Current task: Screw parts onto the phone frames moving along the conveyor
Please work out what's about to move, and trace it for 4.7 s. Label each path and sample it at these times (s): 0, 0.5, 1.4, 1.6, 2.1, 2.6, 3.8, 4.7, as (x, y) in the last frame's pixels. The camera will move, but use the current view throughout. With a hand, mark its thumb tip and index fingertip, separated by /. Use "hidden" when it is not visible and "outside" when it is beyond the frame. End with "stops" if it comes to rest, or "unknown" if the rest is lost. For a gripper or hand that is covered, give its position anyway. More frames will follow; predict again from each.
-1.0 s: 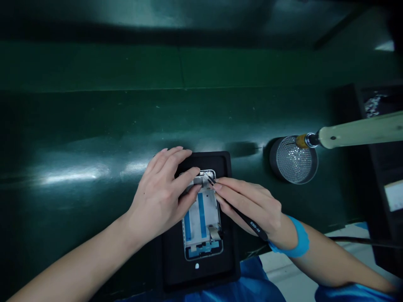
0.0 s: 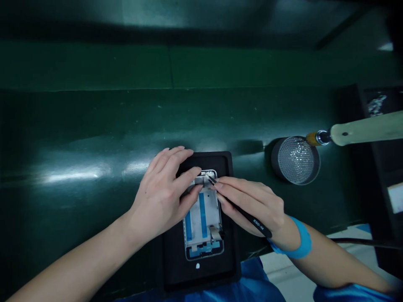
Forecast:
black tweezers: (241, 211) (241, 210) (243, 210) (242, 210) (243, 211) (247, 209) (253, 200) (253, 198)
left hand: (196, 184)/(200, 172) (197, 184)/(200, 172) (197, 184)/(200, 172) (197, 184)/(200, 172) (200, 174)/(200, 172) (201, 174)/(200, 171) (199, 177)/(204, 175) (197, 174)/(204, 172)
right hand: (222, 196)/(213, 191) (223, 197)/(213, 189) (223, 197)/(213, 190) (222, 197)/(215, 191) (223, 197)/(216, 192) (224, 197)/(216, 191) (226, 192)/(221, 183) (227, 193)/(223, 182)

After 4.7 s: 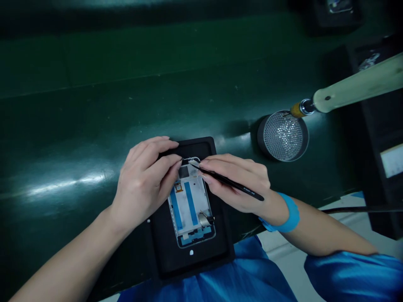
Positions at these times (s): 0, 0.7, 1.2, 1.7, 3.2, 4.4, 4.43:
black tweezers: (228, 181) (239, 176) (220, 138) stops
small black phone component: hidden hidden (186, 174) (202, 190) (197, 183) (198, 188) (198, 188)
left hand: (177, 165)/(184, 162) (173, 163)/(182, 162) (188, 171)/(190, 182) (202, 188)/(201, 209) (193, 195)/(215, 190) (198, 189)/(206, 204) (198, 188)/(205, 204)
right hand: (207, 180)/(198, 169) (214, 170)/(208, 158) (239, 154)/(220, 148) (211, 191)/(202, 196) (206, 184)/(189, 185) (203, 191)/(187, 186) (204, 191)/(187, 186)

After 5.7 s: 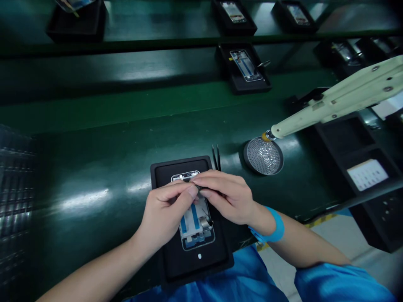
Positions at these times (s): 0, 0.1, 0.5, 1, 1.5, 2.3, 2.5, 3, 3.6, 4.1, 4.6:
small black phone component: (198, 188) (197, 188) (198, 196) (201, 176) (190, 174) (187, 176) (187, 177) hidden hidden hidden hidden
left hand: (196, 189)/(202, 202) (195, 190)/(201, 205) (199, 196)/(204, 211) (189, 193)/(196, 186) (183, 188)/(186, 183) (184, 187)/(189, 185) (183, 188)/(188, 184) (186, 188)/(192, 178) (185, 187)/(190, 178) (177, 187)/(175, 169) (170, 207)/(155, 200)
right hand: (204, 192)/(192, 185) (202, 195)/(193, 190) (206, 199)/(194, 197) (207, 179)/(197, 179) (196, 175)/(187, 178) (196, 178)/(185, 178) (195, 177)/(186, 177) (201, 175)/(193, 173) (210, 178)/(204, 173) (216, 169)/(218, 159) (218, 208)/(223, 208)

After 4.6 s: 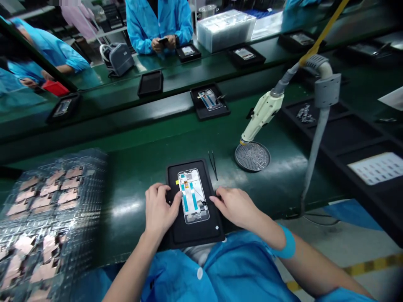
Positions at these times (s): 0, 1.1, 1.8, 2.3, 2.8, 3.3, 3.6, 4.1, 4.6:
black tray with phone frame: (195, 202) (185, 193) (222, 214) outside (371, 120) stops
left hand: (178, 193)/(169, 189) (162, 202)/(154, 199) unknown
right hand: (213, 196)/(219, 199) (225, 229)/(221, 206) (365, 243)/(313, 211) outside unknown

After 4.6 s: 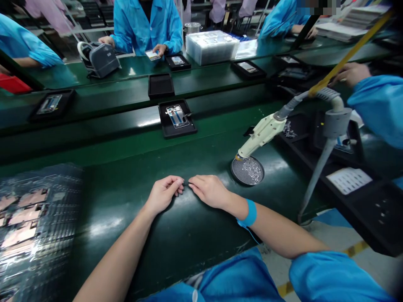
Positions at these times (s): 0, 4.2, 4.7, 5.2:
black tray with phone frame: (178, 118) (193, 183) (210, 202) (214, 218)
right hand: (190, 185)/(190, 186) (205, 199)/(208, 192) (220, 224)/(222, 214) (237, 237)/(234, 223)

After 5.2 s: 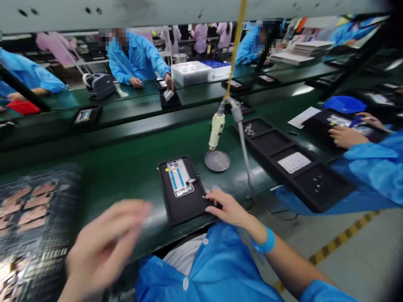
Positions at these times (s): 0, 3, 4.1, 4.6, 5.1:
black tray with phone frame: (183, 189) (185, 201) stops
copper-colored cover plate: hidden outside (174, 164) (171, 172) (171, 174)
left hand: (137, 226)/(148, 218) outside (173, 188)/(175, 182) (172, 192)/(176, 183) (173, 193)/(176, 184)
right hand: (205, 208)/(204, 200) (176, 162)/(170, 161) (176, 164)/(173, 165) (176, 169)/(173, 171) (175, 171)/(170, 174)

